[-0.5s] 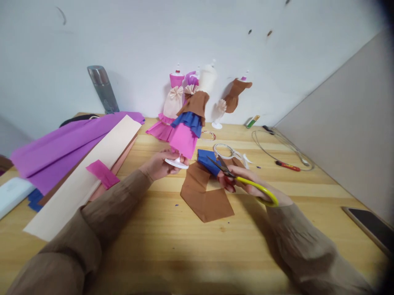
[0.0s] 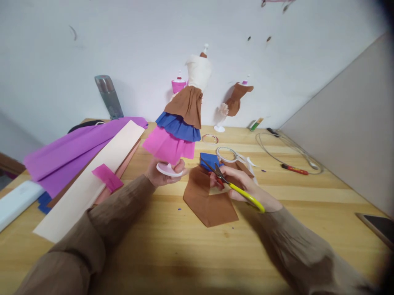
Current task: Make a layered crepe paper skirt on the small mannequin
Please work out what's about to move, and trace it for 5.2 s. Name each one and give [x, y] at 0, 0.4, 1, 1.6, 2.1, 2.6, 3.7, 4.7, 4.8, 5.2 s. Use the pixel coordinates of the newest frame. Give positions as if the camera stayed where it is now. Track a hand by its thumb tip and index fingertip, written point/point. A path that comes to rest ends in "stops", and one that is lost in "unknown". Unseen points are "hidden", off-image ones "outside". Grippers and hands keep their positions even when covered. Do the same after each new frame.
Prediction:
small mannequin with brown, blue and pink layered skirt: [185, 113] [210, 116] [202, 141] [195, 164] [193, 167] [199, 158] [205, 155] [216, 160] [218, 161] [216, 164]
scissors with yellow and red handles: [231, 184] [254, 154] [260, 163] [218, 201] [243, 206] [243, 206] [250, 213] [252, 151] [253, 151] [246, 152]
left hand: [174, 161]/[171, 169] [186, 156]/[182, 159] unknown
right hand: [228, 195]/[214, 183] [244, 154]/[240, 150] [251, 156]/[251, 155] [217, 198]/[205, 203] [247, 203]/[224, 205] [238, 210]/[224, 208] [248, 217]/[228, 214] [235, 142]/[232, 137] [236, 142]/[236, 139] [228, 144]/[235, 145]

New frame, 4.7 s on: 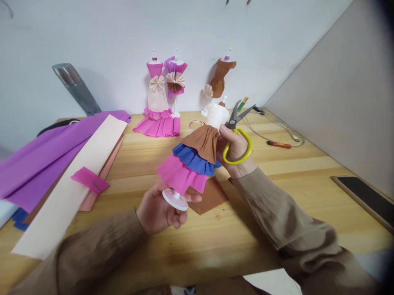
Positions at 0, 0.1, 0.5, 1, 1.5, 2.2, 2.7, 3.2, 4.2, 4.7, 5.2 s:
small mannequin with brown, blue and pink layered skirt: [199, 147] [201, 148] [200, 152] [195, 147] [176, 136] [178, 131] [182, 134] [178, 135] [184, 140] [172, 135] [164, 131]
scissors with yellow and red handles: [235, 134] [236, 133] [229, 135] [231, 133] [223, 172] [211, 184] [214, 188] [212, 188] [211, 188] [212, 192] [202, 168]
left hand: [169, 183]/[188, 197] [169, 181]/[190, 195] [187, 198]/[190, 198] [175, 185]/[176, 192] [151, 164]/[158, 170] [158, 173]/[160, 177] [163, 178]/[161, 182] [164, 182]/[164, 186] [163, 180]/[166, 185] [158, 175]/[162, 179] [155, 171]/[157, 174]
right hand: [217, 126]/[215, 121] [218, 126]/[219, 123] [212, 129]/[219, 129] [216, 127]/[218, 128] [223, 184]/[201, 176] [202, 195]/[186, 191] [204, 200]/[187, 193] [198, 203]/[187, 190] [200, 202]/[190, 191] [199, 206]/[195, 192] [186, 172]/[189, 167]

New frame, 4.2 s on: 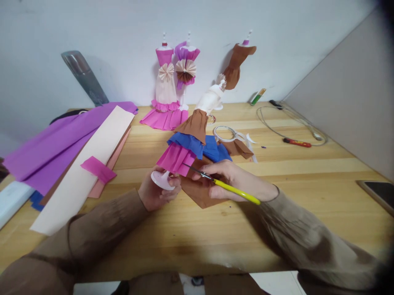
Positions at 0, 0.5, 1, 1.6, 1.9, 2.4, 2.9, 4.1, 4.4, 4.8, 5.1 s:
small mannequin with brown, blue and pink layered skirt: [192, 133] [179, 127] [171, 122] [160, 116] [168, 119] [166, 120] [174, 123] [165, 123] [165, 125] [165, 126] [171, 128]
scissors with yellow and red handles: [220, 184] [219, 188] [210, 163] [204, 187] [201, 151] [189, 174] [182, 180] [209, 182] [207, 180] [213, 189] [209, 183]
left hand: [169, 172]/[171, 178] [164, 168]/[168, 172] [160, 163]/[163, 167] [156, 157]/[156, 163] [159, 160]/[160, 166] [157, 159]/[159, 166] [165, 167]/[160, 175] [166, 174]/[154, 182] [165, 175]/[155, 185] [165, 177]/[154, 187] [166, 179]/[157, 189]
right hand: [208, 198]/[196, 185] [205, 201]/[201, 187] [194, 165]/[196, 161] [182, 184]/[187, 177] [181, 152]/[189, 146] [180, 166]/[177, 161] [181, 175]/[169, 168] [199, 199]/[186, 194] [196, 196]/[187, 191] [208, 213]/[199, 200] [198, 208]/[192, 195]

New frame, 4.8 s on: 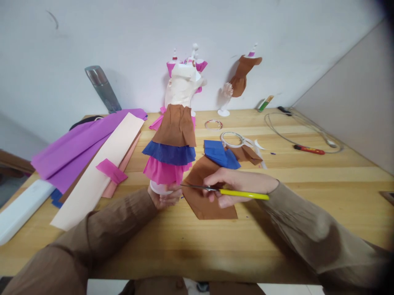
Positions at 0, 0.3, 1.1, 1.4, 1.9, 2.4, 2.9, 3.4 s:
small mannequin with brown, blue and pink layered skirt: [175, 131] [181, 133] [188, 136] [192, 138] [193, 138] stops
left hand: [176, 179]/[165, 189] [177, 181]/[167, 191] [177, 177]/[171, 188] [179, 181]/[172, 189] [178, 179]/[172, 189] [178, 177]/[173, 188] [179, 178]/[175, 188] [178, 169]/[177, 186]
right hand: [218, 215]/[209, 203] [210, 209]/[202, 198] [219, 209]/[206, 194] [222, 215]/[204, 195] [211, 215]/[200, 194] [215, 216]/[199, 194] [217, 219]/[200, 195] [217, 219]/[200, 199]

